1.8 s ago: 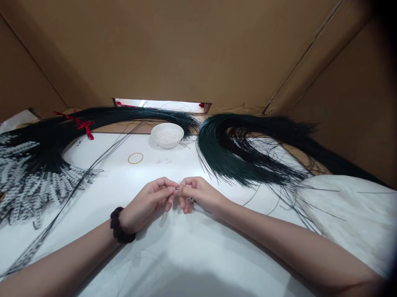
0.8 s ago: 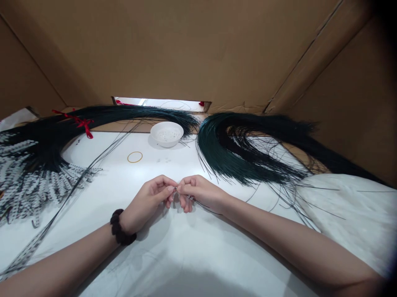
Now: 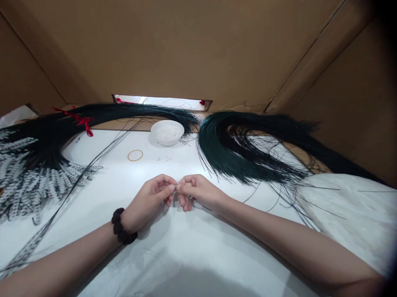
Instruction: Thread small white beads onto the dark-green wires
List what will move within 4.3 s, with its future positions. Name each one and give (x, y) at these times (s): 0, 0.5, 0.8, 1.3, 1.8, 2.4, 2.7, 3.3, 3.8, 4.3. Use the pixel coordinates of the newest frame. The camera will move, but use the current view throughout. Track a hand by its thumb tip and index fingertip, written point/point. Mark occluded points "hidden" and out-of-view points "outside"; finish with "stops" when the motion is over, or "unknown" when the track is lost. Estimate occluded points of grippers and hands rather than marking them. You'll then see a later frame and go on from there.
single dark-green wire: (195, 200) (193, 202) (191, 205) (193, 198) (197, 190) (196, 192) (196, 194) (198, 192) stops
left hand: (177, 185)/(177, 188) (172, 189)/(178, 191) (173, 190)/(176, 190) (166, 177)/(169, 174) (169, 161)/(172, 160) (177, 173)/(180, 174) (179, 178)/(182, 177) stops
right hand: (176, 189)/(178, 194) (173, 187)/(176, 190) (173, 193)/(176, 193) (177, 187)/(178, 188) (182, 178)/(185, 180) (182, 180)/(182, 181) (184, 186)/(183, 186) (185, 182)/(184, 184) stops

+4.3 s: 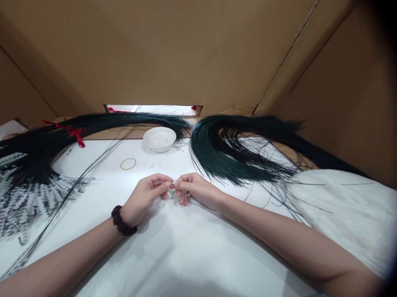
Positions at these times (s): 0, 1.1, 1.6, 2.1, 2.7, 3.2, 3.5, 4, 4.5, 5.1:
single dark-green wire: (192, 197) (191, 197) (191, 198) (191, 198) (189, 201) (188, 204) (187, 204) (189, 200) stops
left hand: (173, 184)/(174, 184) (173, 183)/(175, 187) (173, 182)/(173, 187) (170, 184)/(174, 186) (169, 185)/(172, 184) (167, 188)/(169, 188) (164, 190)/(167, 190) (157, 168)/(159, 167) (166, 178)/(166, 182) (171, 183)/(172, 191)
right hand: (176, 187)/(177, 192) (176, 189)/(176, 192) (176, 189)/(175, 192) (174, 188)/(175, 192) (170, 187)/(174, 191) (171, 189)/(171, 188) (177, 196)/(173, 191) (171, 188)/(174, 190) (173, 189)/(175, 189) (176, 194)/(175, 194)

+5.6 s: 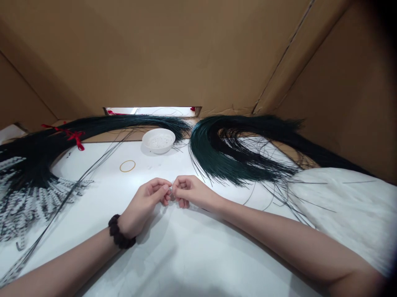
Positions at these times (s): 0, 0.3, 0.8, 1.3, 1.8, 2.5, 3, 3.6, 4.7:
left hand: (171, 185)/(173, 189) (170, 186)/(174, 190) (171, 186)/(174, 189) (172, 187)/(174, 189) (171, 187)/(175, 189) (168, 188)/(170, 188) (161, 164)/(163, 167) (167, 193)/(170, 195) (169, 190)/(174, 190)
right hand: (174, 194)/(174, 196) (176, 194)/(175, 195) (176, 194)/(176, 195) (175, 195)/(175, 196) (170, 190)/(174, 194) (174, 197)/(171, 193) (169, 186)/(175, 190) (174, 202)/(174, 202) (175, 196)/(175, 199)

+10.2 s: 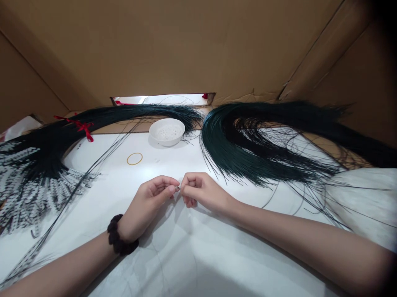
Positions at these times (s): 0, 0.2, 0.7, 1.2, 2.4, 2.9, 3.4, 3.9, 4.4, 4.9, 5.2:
right hand: (184, 193)/(184, 193) (184, 194)/(184, 194) (184, 195)/(185, 196) (183, 195)/(186, 196) (181, 190)/(183, 193) (181, 190)/(184, 193) (181, 191)/(183, 195) (181, 191)/(183, 195) (181, 192)/(182, 195) (175, 190)/(180, 194) (176, 194)/(177, 195)

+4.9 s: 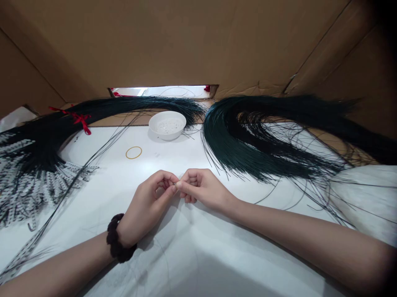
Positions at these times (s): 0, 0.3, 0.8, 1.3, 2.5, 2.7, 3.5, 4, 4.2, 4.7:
left hand: (177, 185)/(181, 185) (173, 185)/(178, 183) (168, 178)/(171, 178) (154, 153)/(157, 153) (177, 181)/(178, 188) (177, 181)/(179, 187) (179, 181)/(180, 187) (178, 182)/(180, 190) (179, 182)/(180, 189) (175, 186)/(181, 188)
right hand: (175, 185)/(180, 189) (176, 188)/(178, 190) (179, 185)/(177, 187) (179, 187)/(177, 188) (184, 193)/(182, 195) (184, 193)/(183, 194) (183, 192)/(183, 195) (181, 192)/(183, 194) (181, 192)/(182, 194) (177, 188)/(178, 190)

